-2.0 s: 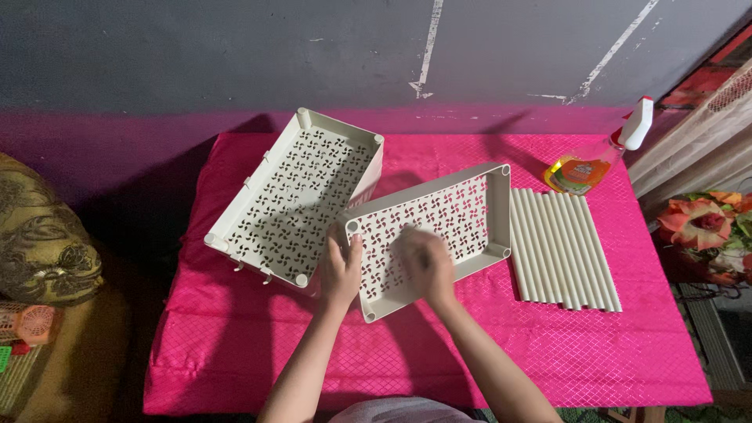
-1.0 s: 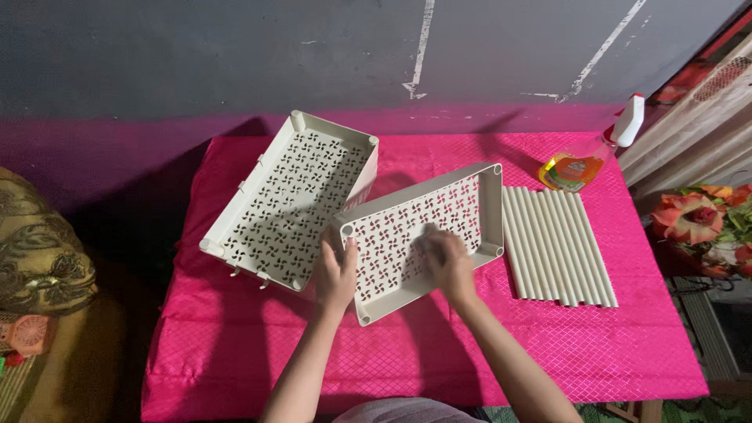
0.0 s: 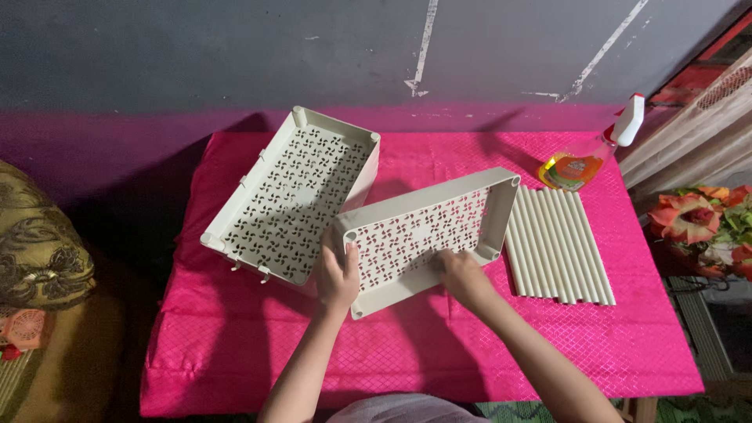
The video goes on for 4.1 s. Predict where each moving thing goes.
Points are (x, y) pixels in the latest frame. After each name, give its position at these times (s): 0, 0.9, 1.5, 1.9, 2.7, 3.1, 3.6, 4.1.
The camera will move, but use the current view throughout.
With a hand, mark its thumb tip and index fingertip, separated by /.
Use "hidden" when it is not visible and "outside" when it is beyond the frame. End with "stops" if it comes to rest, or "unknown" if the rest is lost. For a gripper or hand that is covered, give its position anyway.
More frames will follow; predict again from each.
white perforated plastic tray: (425, 239) (425, 239) (427, 245) (428, 222) (442, 248) (463, 217) (488, 187) (494, 183)
dark cleaning cloth: (438, 262) (381, 289) (481, 259) (487, 279) (498, 312) (525, 275) (569, 240) (567, 245)
left hand: (352, 243)/(330, 223) (348, 248)/(331, 229) (353, 251)/(337, 230) (421, 293)/(396, 258) (387, 259)/(370, 249) (410, 233)/(408, 224) (445, 202)/(434, 191) (463, 201)/(445, 188)
right hand: (444, 270)/(442, 259) (395, 308)/(389, 293) (486, 264)/(489, 251) (505, 250)/(479, 249) (480, 276)/(470, 282) (516, 232)/(502, 234) (571, 217)/(574, 222) (590, 221)/(577, 219)

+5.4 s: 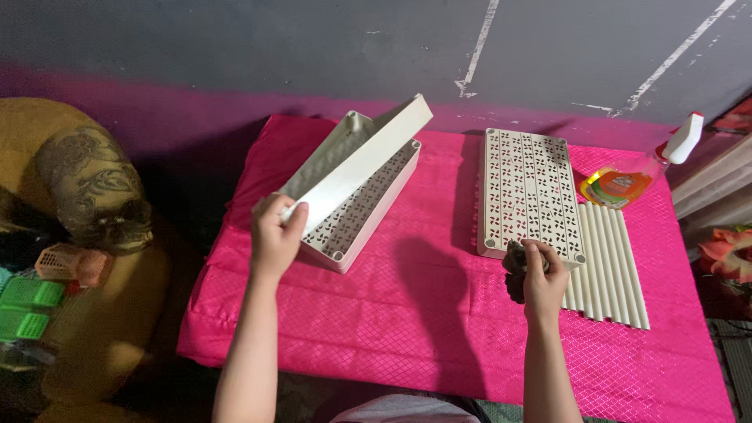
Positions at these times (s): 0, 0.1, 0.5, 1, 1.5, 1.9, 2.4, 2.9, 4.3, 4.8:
white perforated plastic tray with hooks: (350, 165) (356, 173) (425, 251) (483, 278) (470, 267) (487, 251) (485, 248) (485, 249) (474, 258) (470, 252)
dark cleaning cloth: (516, 269) (519, 272) (627, 277) (624, 269) (537, 247) (433, 231) (389, 241) (405, 229) (413, 237) (516, 232)
left hand: (306, 207)/(296, 220) (291, 206)/(282, 222) (306, 226)/(303, 233) (376, 231)/(369, 241) (377, 268)/(375, 229) (383, 250)/(388, 232) (403, 259)/(395, 238) (409, 262)/(401, 232) (396, 262)/(382, 224) (398, 260)/(384, 224)
right hand: (533, 245)/(525, 243) (536, 248)/(529, 243) (668, 267)/(653, 268) (655, 265)/(644, 264) (535, 248)/(544, 229) (434, 245)/(431, 213) (393, 262)/(383, 243) (411, 244)/(401, 229) (423, 254)/(413, 239) (510, 231)/(506, 222)

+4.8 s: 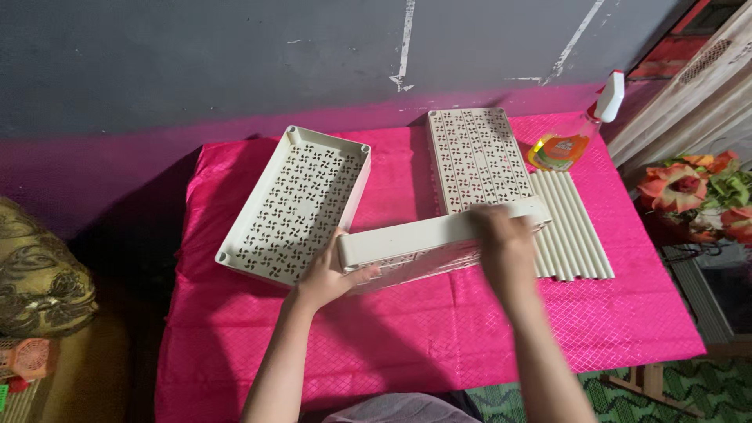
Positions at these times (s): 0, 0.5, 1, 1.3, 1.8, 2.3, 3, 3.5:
dark cleaning cloth: (485, 221) (518, 224) (392, 249) (538, 228) (522, 217) (452, 239) (422, 248) (439, 231)
right hand: (480, 221)/(474, 213) (518, 215)/(513, 209) (401, 259)/(386, 248) (534, 220)/(531, 208) (523, 217)/(516, 208) (459, 249)/(450, 238) (428, 259)/(416, 253) (441, 236)/(433, 227)

